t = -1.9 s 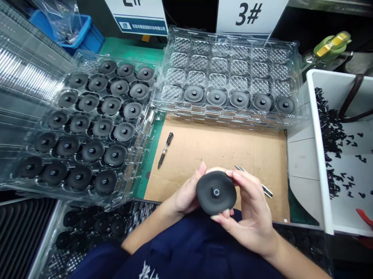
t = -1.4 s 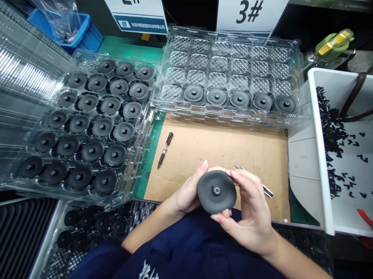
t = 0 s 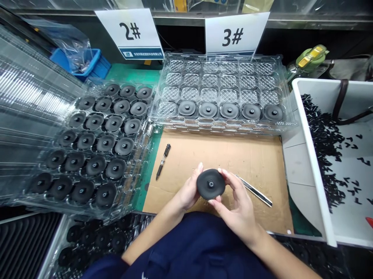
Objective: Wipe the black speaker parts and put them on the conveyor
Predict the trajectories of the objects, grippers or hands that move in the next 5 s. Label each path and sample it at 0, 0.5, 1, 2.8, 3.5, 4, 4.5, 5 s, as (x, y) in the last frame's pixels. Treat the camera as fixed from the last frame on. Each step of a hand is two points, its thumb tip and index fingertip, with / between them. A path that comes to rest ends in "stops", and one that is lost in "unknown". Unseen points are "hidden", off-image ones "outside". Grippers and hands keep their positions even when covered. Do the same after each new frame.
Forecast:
black round speaker part: (210, 184) (179, 175) (183, 177) (207, 173) (197, 182) (197, 181) (203, 198) (201, 182)
white wedge sponge: hidden (208, 188) (206, 184) hidden (196, 171) (209, 186) (222, 177) (231, 170)
left hand: (201, 164)/(222, 180) (170, 177)/(178, 163) (179, 183)/(180, 163) (205, 192)/(208, 165) (201, 179)/(200, 160) (196, 187)/(197, 164) (197, 187)/(207, 177) (192, 189)/(202, 166)
right hand: (214, 199)/(224, 172) (206, 190)/(205, 178) (207, 185)/(202, 178) (212, 178)/(200, 172) (214, 181)/(205, 165) (214, 191)/(203, 184) (208, 184)/(192, 184) (230, 177)/(227, 164)

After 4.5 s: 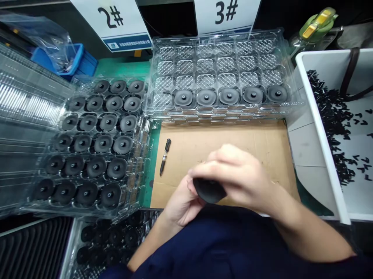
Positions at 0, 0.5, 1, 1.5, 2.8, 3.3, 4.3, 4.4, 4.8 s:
black round speaker part: (209, 189) (206, 172) (201, 172) (208, 186) (207, 191) (207, 184) (204, 167) (197, 171) (204, 175)
white wedge sponge: (227, 166) (236, 159) (211, 167) hidden hidden (246, 163) (187, 186) (195, 190) (217, 172)
left hand: (202, 178)/(211, 167) (197, 181)/(205, 156) (204, 179)/(197, 154) (204, 185)/(208, 161) (204, 188)/(214, 168) (194, 193)/(213, 162) (205, 187)/(196, 155) (206, 185)/(195, 154) (200, 192)/(200, 161)
right hand: (213, 173)/(197, 176) (236, 165)/(231, 153) (219, 182)/(205, 170) (222, 171)/(203, 172) (221, 183)/(203, 184) (242, 170)/(233, 159) (210, 197)/(195, 184) (204, 196)/(189, 188) (218, 180)/(207, 172)

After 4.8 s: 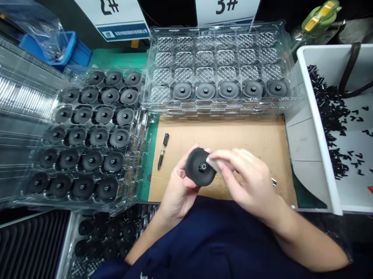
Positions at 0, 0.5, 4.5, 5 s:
white wedge sponge: (213, 164) hidden (202, 166) (202, 166)
right hand: (215, 171)/(204, 164) (200, 166)/(186, 160) unknown

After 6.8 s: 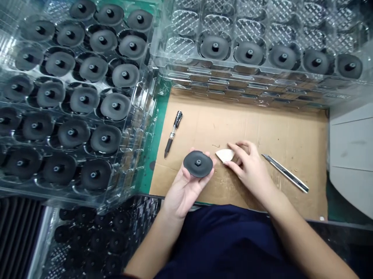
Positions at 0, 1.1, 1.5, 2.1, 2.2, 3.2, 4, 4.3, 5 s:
black round speaker part: (198, 164) (199, 164) (198, 166) (198, 169) (197, 167) (198, 161) (196, 165) (200, 163) (228, 186)
white wedge sponge: (224, 156) (231, 156) (231, 156) (222, 161) (219, 163) (206, 173) (201, 165) (206, 153) (236, 179)
left hand: (187, 165)/(195, 150) (191, 167)/(192, 151) (189, 172)/(191, 155) (190, 174)/(188, 155) (190, 173)/(188, 154) (201, 168)/(190, 155) (199, 168)/(190, 154) (199, 168)/(190, 153) (232, 185)/(226, 163)

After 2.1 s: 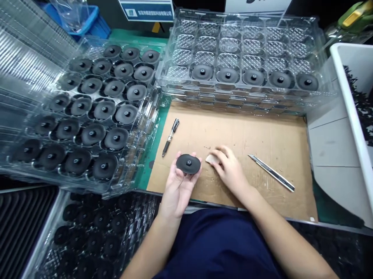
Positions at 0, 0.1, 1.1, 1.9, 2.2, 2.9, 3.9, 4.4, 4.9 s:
black round speaker part: (188, 164) (188, 162) (189, 159) (188, 162) (191, 161) (209, 174) (215, 176) (217, 177) (207, 174)
white wedge sponge: (211, 160) (208, 162) (195, 167) (191, 160) (194, 150) (210, 162) (227, 175) (232, 179) (217, 190)
left hand: (180, 166)/(181, 152) (180, 166)/(181, 153) (192, 164)/(184, 155) (190, 164)/(184, 154) (189, 164)/(183, 153) (212, 173)/(210, 157) unknown
right hand: (214, 162)/(212, 154) (212, 165)/(207, 160) (199, 164)/(193, 163) (197, 159)/(190, 158) (201, 152)/(195, 150) (215, 174)/(203, 167) (231, 174)/(215, 169) (232, 179)/(225, 173) (212, 187)/(200, 183)

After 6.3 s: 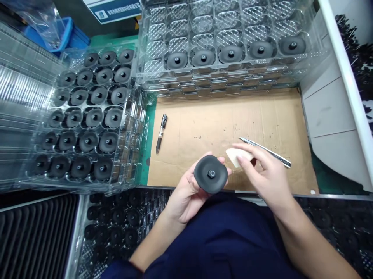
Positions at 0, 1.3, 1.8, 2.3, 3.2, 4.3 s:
black round speaker part: (210, 174) (202, 187) (208, 189) (198, 187) (192, 178) (203, 181)
white wedge sponge: (238, 157) hidden (210, 175) (203, 173) (188, 168) (231, 162)
left hand: (202, 178)/(212, 157) (185, 186)/(208, 167) (199, 185)/(213, 172) (192, 176)/(203, 160) (196, 174)/(194, 151) (183, 181)/(206, 159)
right hand: (238, 161)/(231, 150) (227, 171)/(219, 168) (216, 178)/(199, 179) (201, 174)/(185, 171) (193, 177)/(181, 169) (233, 163)/(227, 154)

